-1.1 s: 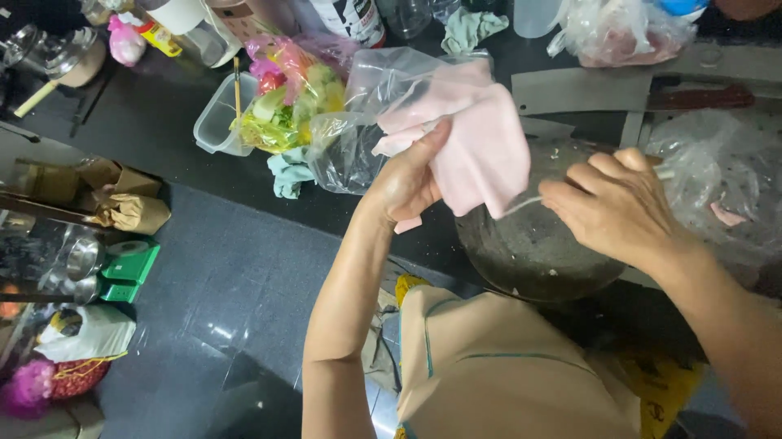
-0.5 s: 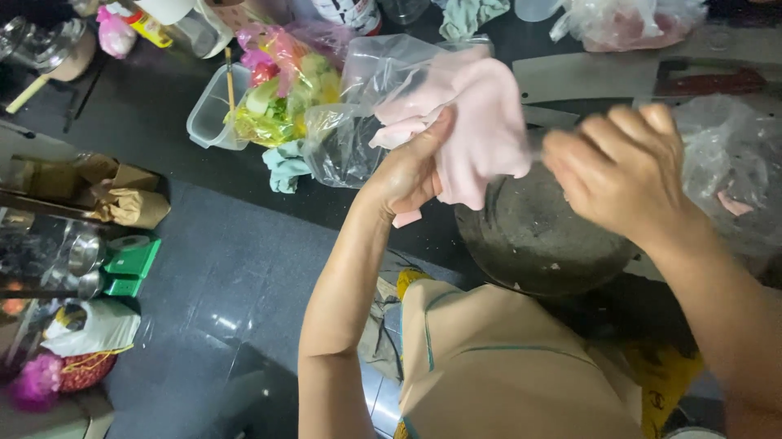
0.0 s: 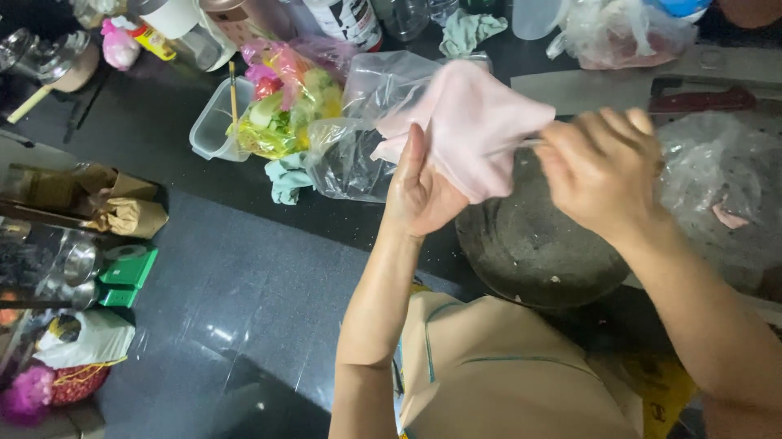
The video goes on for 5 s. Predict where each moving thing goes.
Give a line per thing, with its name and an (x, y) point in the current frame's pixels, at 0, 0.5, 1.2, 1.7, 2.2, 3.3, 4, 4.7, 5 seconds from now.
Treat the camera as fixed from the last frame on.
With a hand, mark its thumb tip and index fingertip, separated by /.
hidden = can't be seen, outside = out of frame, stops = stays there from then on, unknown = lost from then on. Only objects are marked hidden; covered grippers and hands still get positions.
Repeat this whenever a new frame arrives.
pale pink pork skin: (464, 124) (468, 134) (448, 130) (466, 137) (439, 130) (426, 121) stops
white-handled razor: (538, 143) hidden hidden hidden (473, 229) (582, 251) (564, 251) (557, 266) (565, 236)
small whitish fat scrap: hidden hidden hidden hidden hidden (588, 206) (564, 218) (526, 201) (537, 215)
left hand: (411, 126)/(485, 105) (393, 127)/(456, 108) (386, 142)/(469, 117) (384, 138)/(473, 106) (368, 127)/(428, 100) (395, 168)/(378, 145) (567, 239)/(563, 228) (532, 216)/(529, 212) (541, 231)/(537, 226)
right hand: (537, 138)/(546, 142) (527, 176)/(525, 177) (527, 171)/(527, 176) (519, 171)/(522, 172) (487, 220)/(486, 221) (575, 263)/(578, 230) (566, 279)/(577, 239) (563, 289)/(568, 252) (578, 239)/(580, 215)

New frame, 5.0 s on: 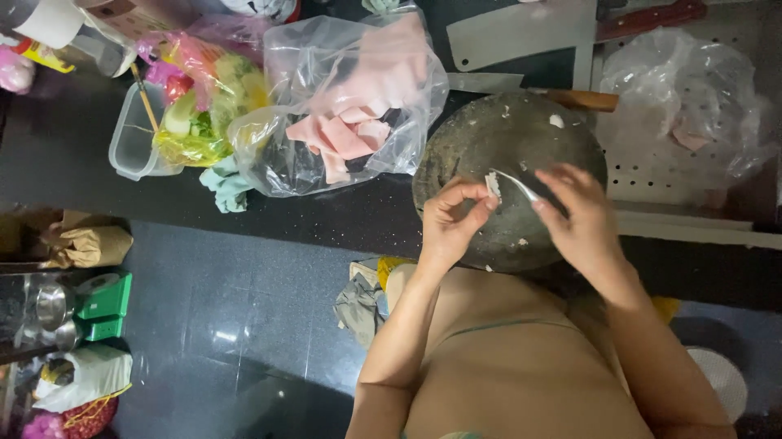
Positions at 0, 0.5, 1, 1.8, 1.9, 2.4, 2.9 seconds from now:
small whitish fat scrap: (492, 185) (548, 205) (542, 220) (614, 199) (663, 203) outside hidden
left hand: (499, 202)/(494, 197) (547, 219)/(543, 212) (543, 220)/(541, 213) (616, 208)/(615, 198) (661, 209)/(668, 202) outside outside/(779, 204)
right hand: (541, 199)/(539, 173) (561, 190)/(560, 188) (550, 203)/(549, 201) (658, 234)/(660, 235) (738, 242)/(732, 245) outside outside

